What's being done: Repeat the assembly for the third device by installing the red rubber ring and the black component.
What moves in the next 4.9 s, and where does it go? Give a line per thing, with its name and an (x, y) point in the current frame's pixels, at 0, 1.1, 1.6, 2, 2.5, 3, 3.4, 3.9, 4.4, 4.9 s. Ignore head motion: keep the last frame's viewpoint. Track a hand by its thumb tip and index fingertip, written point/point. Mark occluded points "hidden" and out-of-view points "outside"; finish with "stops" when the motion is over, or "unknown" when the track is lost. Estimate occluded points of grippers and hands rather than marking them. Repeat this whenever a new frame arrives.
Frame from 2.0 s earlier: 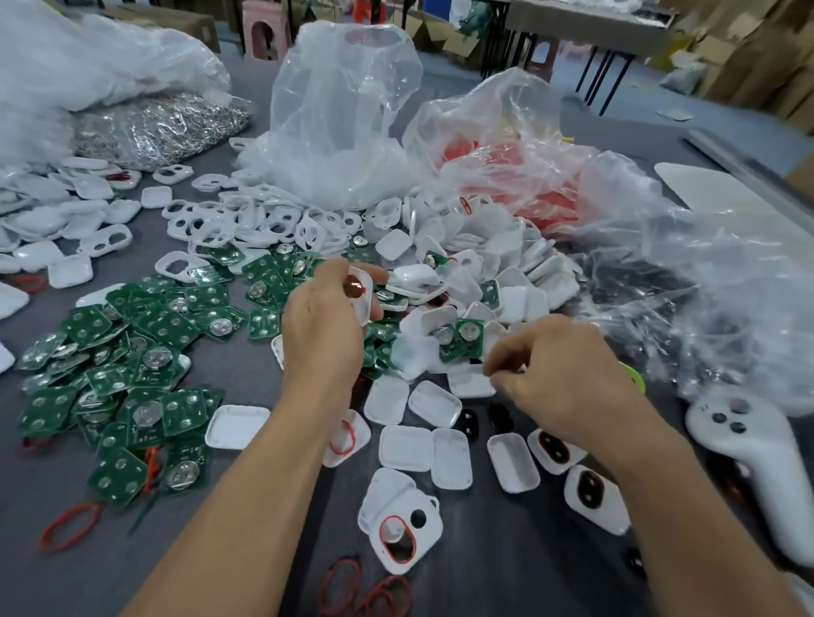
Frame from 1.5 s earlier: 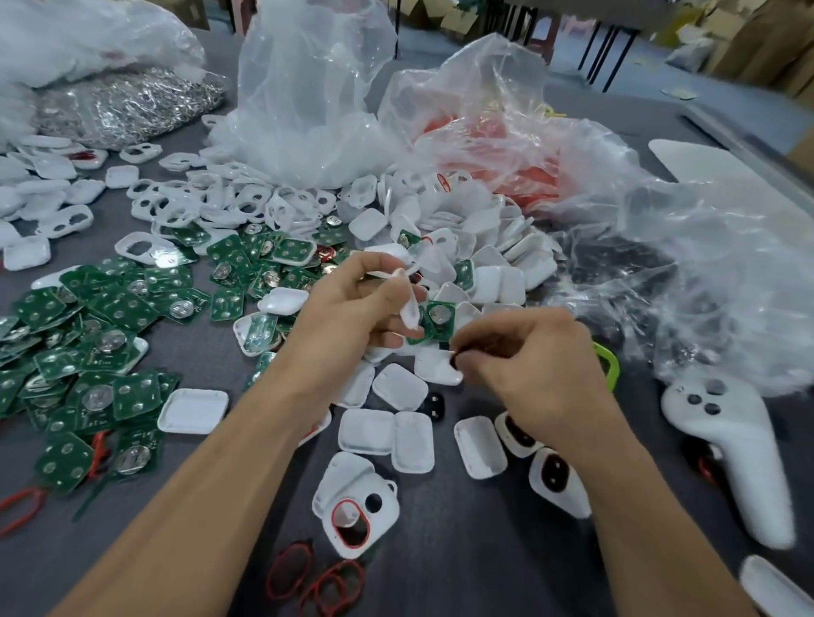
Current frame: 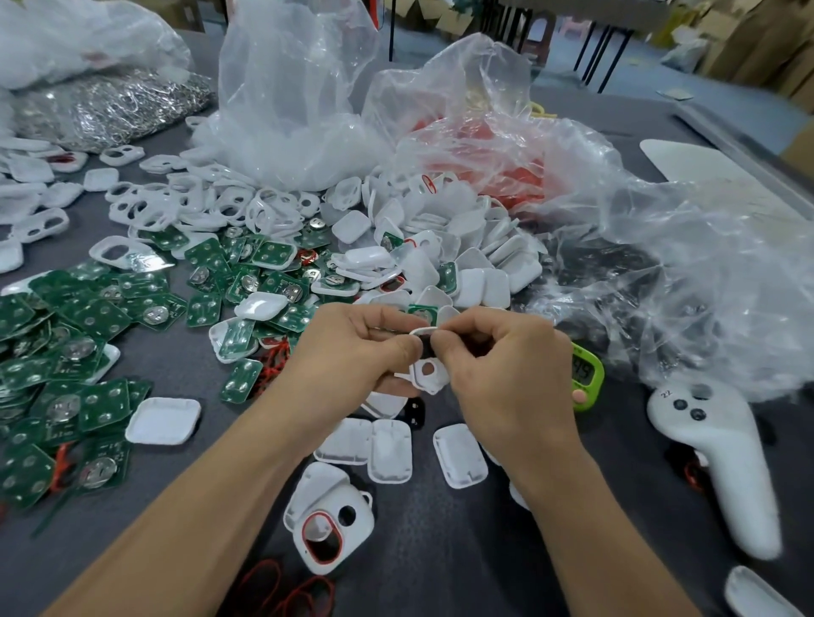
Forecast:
white casing front with red ring: (427, 361) (425, 335) (399, 299) (352, 270) (390, 306) (406, 323) (413, 327) (422, 333) stops
black oval insert: hidden hidden (397, 287) (345, 262) (387, 294) (405, 310) (404, 321) (414, 333) stops
small white button: hidden hidden (468, 366) (485, 357) (458, 314) (447, 316) hidden hidden hidden hidden
left hand: (414, 352)/(426, 336) (420, 307)/(442, 306) (383, 280)/(419, 266) (330, 258)/(359, 244) (375, 289)/(404, 275) (397, 309)/(420, 289) (402, 353)/(421, 292) (414, 380)/(428, 306) (418, 383)/(433, 311) (419, 383)/(435, 315)
right hand: (434, 329)/(434, 335) (428, 310)/(447, 275) (478, 294)/(469, 297) (464, 358)/(452, 353) (457, 318)/(455, 313) (448, 325)/(443, 309) (426, 326)/(431, 318) (433, 328)/(435, 314) (435, 328)/(439, 335) (442, 323)/(440, 332)

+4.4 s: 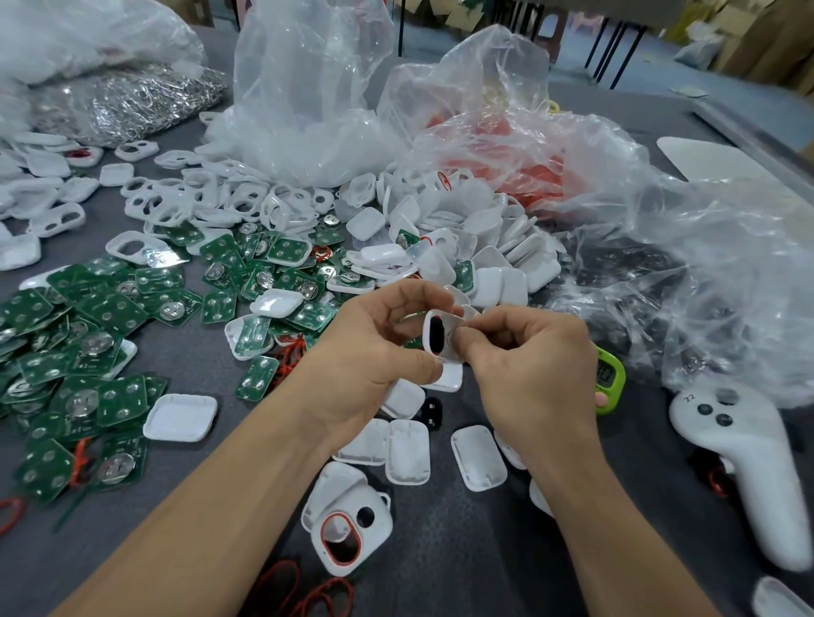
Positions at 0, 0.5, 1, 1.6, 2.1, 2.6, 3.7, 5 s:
white casing front with red ring: (444, 335) (444, 336) (448, 337) (446, 328) (445, 312) (430, 303) (259, 225) (297, 243)
black oval insert: (436, 335) (438, 334) (440, 336) (433, 323) (440, 305) (428, 290) (250, 219) (290, 235)
left hand: (436, 384)/(452, 311) (437, 385)/(454, 315) (438, 385)/(455, 317) (433, 377)/(448, 302) (451, 328)/(465, 276) (427, 295)/(458, 264) (243, 217)/(264, 195) (277, 232)/(303, 213)
right hand: (453, 329)/(457, 335) (460, 323)/(458, 332) (459, 324)/(457, 328) (450, 311)/(496, 318) (446, 318)/(441, 338) (446, 296)/(430, 343) (378, 248)/(357, 261) (397, 196)/(392, 194)

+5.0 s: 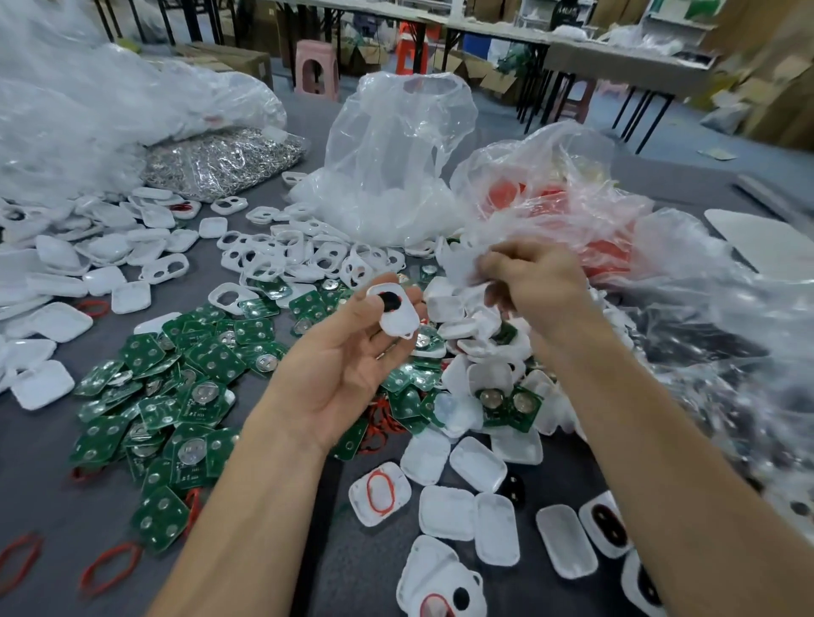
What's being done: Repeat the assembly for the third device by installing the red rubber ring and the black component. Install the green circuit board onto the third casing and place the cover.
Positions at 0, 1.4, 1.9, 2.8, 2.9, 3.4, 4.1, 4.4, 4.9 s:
white casing front with red ring: (393, 309) (512, 383) (532, 368) (449, 330) (453, 331) (464, 341) (462, 342) (465, 348) (457, 349)
black oval insert: (388, 302) (500, 377) (526, 359) (446, 321) (450, 323) (460, 331) (459, 333) (462, 337) (454, 340)
translucent silicone pad: (460, 263) (511, 382) (529, 364) (448, 327) (452, 329) (463, 338) (461, 339) (464, 345) (456, 347)
green circuit board: (523, 407) (523, 407) (523, 407) (523, 407) (523, 407) (550, 416) (562, 439) hidden hidden
left hand: (381, 300)/(398, 280) (514, 419)/(536, 355) (521, 392)/(531, 334) (430, 312)/(460, 306) (434, 314)/(463, 309) (446, 322)/(481, 315) (447, 324)/(472, 316) (451, 330)/(482, 322) (441, 331)/(469, 324)
right hand: (480, 267)/(478, 266) (533, 355)/(535, 383) (530, 377)/(536, 386) (544, 394)/(544, 383) (516, 402)/(519, 372) (554, 407)/(541, 383) (575, 437)/(566, 431) (581, 472)/(539, 460) (590, 487)/(533, 460)

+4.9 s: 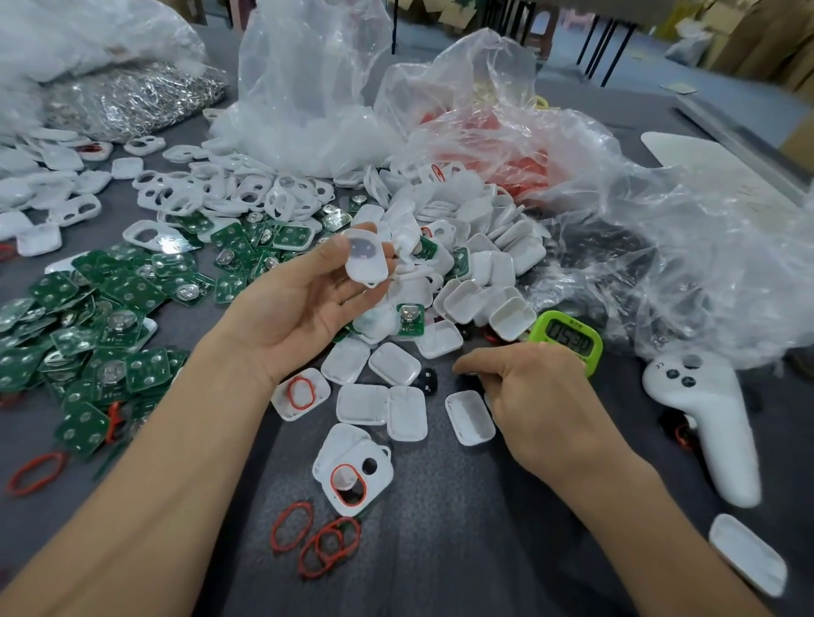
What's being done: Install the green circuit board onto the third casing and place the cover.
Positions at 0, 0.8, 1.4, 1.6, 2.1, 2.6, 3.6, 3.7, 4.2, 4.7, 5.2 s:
white casing front with red ring: (365, 257) (394, 277) (422, 301) (423, 304) (425, 305) (423, 304) (422, 298) (424, 297) (423, 312) (406, 306) (415, 306)
black oval insert: (361, 248) (391, 265) hidden hidden hidden hidden hidden hidden hidden hidden hidden
translucent silicone pad: (364, 254) (392, 273) hidden hidden hidden hidden hidden hidden hidden hidden hidden
green circuit board: hidden (494, 307) (429, 275) (430, 280) (430, 282) (424, 280) (424, 274) (427, 274) (429, 289) (413, 286) (423, 285)
left hand: (346, 239)/(377, 233) (383, 260)/(412, 252) (414, 276)/(443, 272) (413, 281)/(445, 277) (416, 282)/(447, 278) (414, 282)/(445, 275) (410, 282)/(441, 267) (412, 282)/(442, 268) (417, 305)/(443, 284) (399, 310)/(428, 286) (413, 307)/(438, 285)
right hand: (496, 373)/(447, 356) (493, 314)/(479, 289) (438, 277)/(437, 269) (438, 279)/(435, 278) (441, 276)/(435, 271) (433, 276)/(430, 267) (436, 272)/(417, 254) (438, 272)/(417, 255) (430, 284)/(418, 278) (405, 305)/(397, 272) (411, 311)/(405, 280)

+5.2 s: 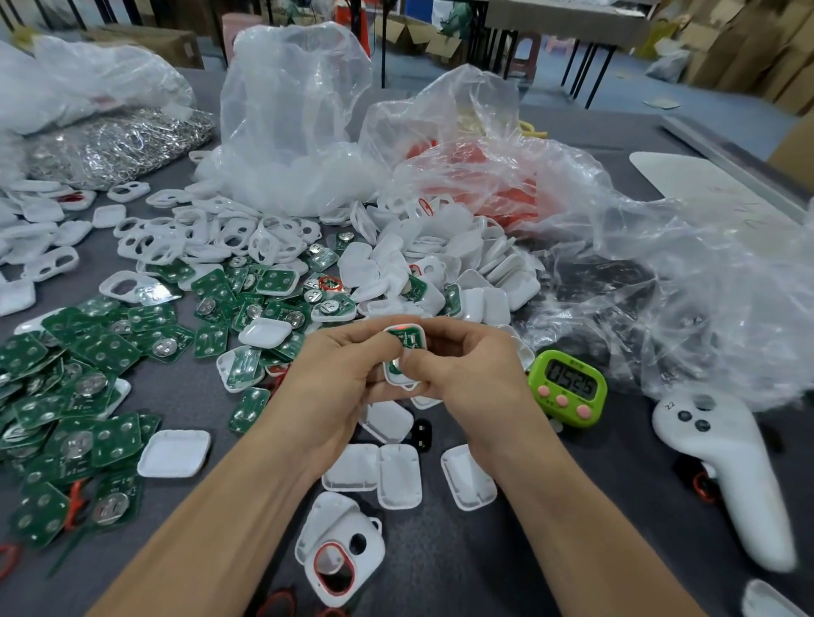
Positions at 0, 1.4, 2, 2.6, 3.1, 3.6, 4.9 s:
white casing front with red ring: (404, 355) (413, 352) (423, 355) (442, 375) (441, 367) (441, 379) (430, 357)
green circuit board: (406, 349) (413, 348) (423, 350) hidden hidden hidden hidden
white back cover: hidden (469, 335) (456, 350) (445, 368) (442, 362) (441, 375) (430, 354)
left hand: (402, 355)/(428, 331) (389, 335)/(426, 323) (413, 342)/(439, 323) (443, 349)/(460, 333) (432, 353)/(458, 330) (446, 358)/(454, 338) (423, 344)/(434, 316)
right hand: (400, 361)/(392, 329) (480, 327)/(456, 312) (465, 334)/(464, 324) (444, 346)/(447, 327) (439, 342)/(455, 315) (447, 354)/(447, 327) (448, 354)/(418, 346)

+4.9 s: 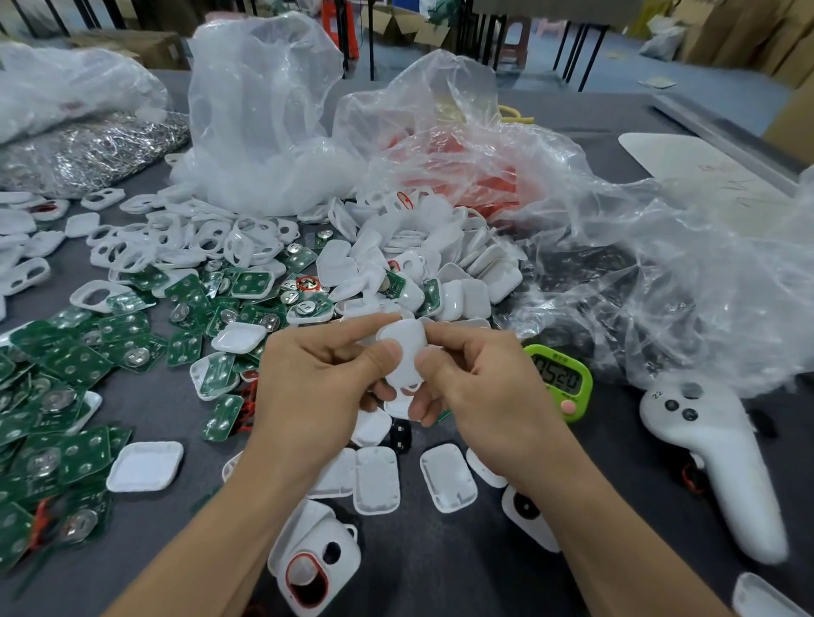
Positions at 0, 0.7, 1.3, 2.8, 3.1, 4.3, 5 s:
white casing front with red ring: (403, 357) (413, 346) (411, 346) (407, 347) (410, 356) (421, 369) (421, 361)
left hand: (396, 344)/(404, 315) (409, 367)/(428, 308) (410, 342)/(414, 310) (417, 350)/(404, 323) (428, 385)/(417, 330) (417, 370)/(445, 330) (400, 382)/(430, 324)
right hand: (422, 353)/(390, 347) (400, 373)/(391, 310) (415, 348)/(396, 332) (427, 349)/(423, 332) (406, 341)/(390, 331) (408, 397)/(392, 359) (420, 392)/(397, 346)

